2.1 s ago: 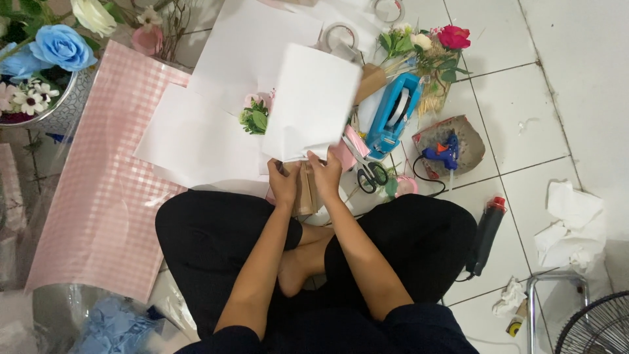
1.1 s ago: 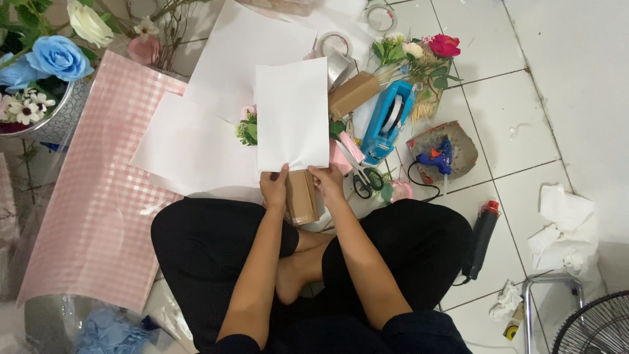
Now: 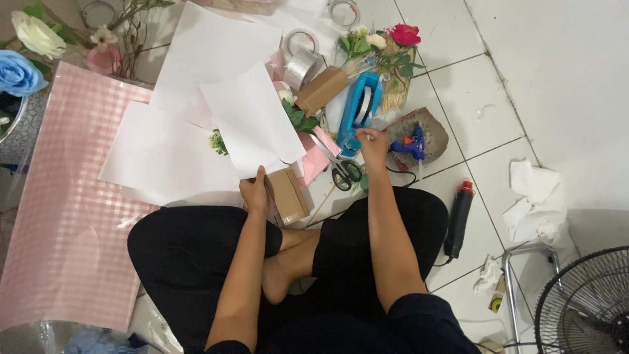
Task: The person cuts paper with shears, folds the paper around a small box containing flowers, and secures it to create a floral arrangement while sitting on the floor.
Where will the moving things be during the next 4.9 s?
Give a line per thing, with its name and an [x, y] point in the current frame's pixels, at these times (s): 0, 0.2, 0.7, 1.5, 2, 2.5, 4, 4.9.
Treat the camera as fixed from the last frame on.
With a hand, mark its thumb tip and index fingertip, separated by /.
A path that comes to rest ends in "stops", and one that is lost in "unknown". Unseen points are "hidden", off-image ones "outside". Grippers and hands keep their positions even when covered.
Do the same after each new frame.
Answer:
black-handled scissors: [337, 163] [337, 163] [337, 163] [337, 163] [337, 163] [338, 164] [281, 219] [273, 216]
left hand: [264, 165]/[251, 168] [257, 167]/[235, 167] [258, 168]/[249, 171] [260, 173]/[243, 177] [255, 176]/[251, 178] [255, 176]/[254, 179] [256, 173]/[250, 171] [257, 174]/[258, 177]
right hand: [360, 126]/[356, 130] [352, 148]/[353, 144] [349, 144]/[347, 156] [275, 208]/[276, 181] [306, 187]/[308, 174] [342, 177]/[359, 163] [299, 214]/[282, 236] [286, 214]/[264, 234]

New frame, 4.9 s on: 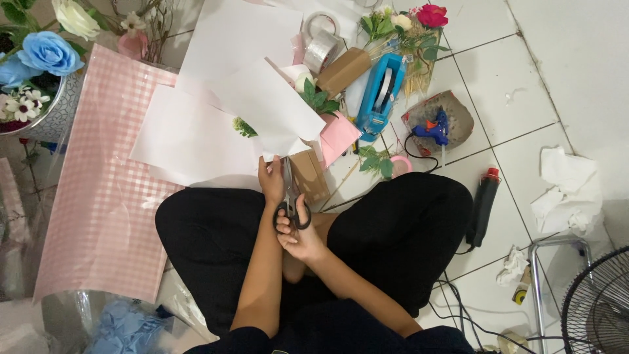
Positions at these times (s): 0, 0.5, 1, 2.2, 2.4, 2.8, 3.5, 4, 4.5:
black-handled scissors: [290, 195] [331, 200] [357, 160] [346, 153] [347, 152] [349, 150] [350, 150] [350, 148] [349, 144]
left hand: [275, 157]/[276, 160] [274, 160]/[258, 160] [294, 153]/[301, 149] [295, 149]/[292, 147] [298, 150]/[297, 148] [299, 152]/[298, 153] [299, 152]/[299, 153] [302, 150]/[299, 154] [304, 149]/[302, 153]
right hand: [303, 194]/[282, 213] [330, 196]/[322, 220] [368, 175]/[377, 173] [364, 163]/[364, 147] [366, 160]/[365, 146] [366, 156]/[366, 143] [367, 158]/[367, 145] [365, 156]/[365, 143] [366, 147]/[366, 136]

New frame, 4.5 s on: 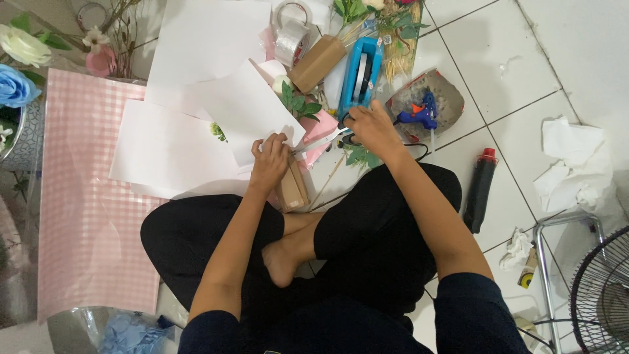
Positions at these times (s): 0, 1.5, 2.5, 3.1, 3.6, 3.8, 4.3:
black-handled scissors: [332, 137] [335, 166] stops
small cardboard box with flowers: [292, 184] [292, 184] [269, 186] [271, 185] [268, 179] [271, 176] [278, 177]
left hand: [287, 147]/[286, 151] [273, 158]/[271, 159] [276, 181]/[261, 176] [277, 178]/[259, 174] [276, 178]/[260, 163] [274, 178]/[259, 162] [264, 156]/[252, 157]
right hand: [352, 137]/[351, 125] [315, 173]/[313, 166] [273, 164]/[274, 162] [274, 164]/[276, 165] [271, 164]/[273, 158] [274, 164]/[279, 157] [277, 173]/[290, 151]

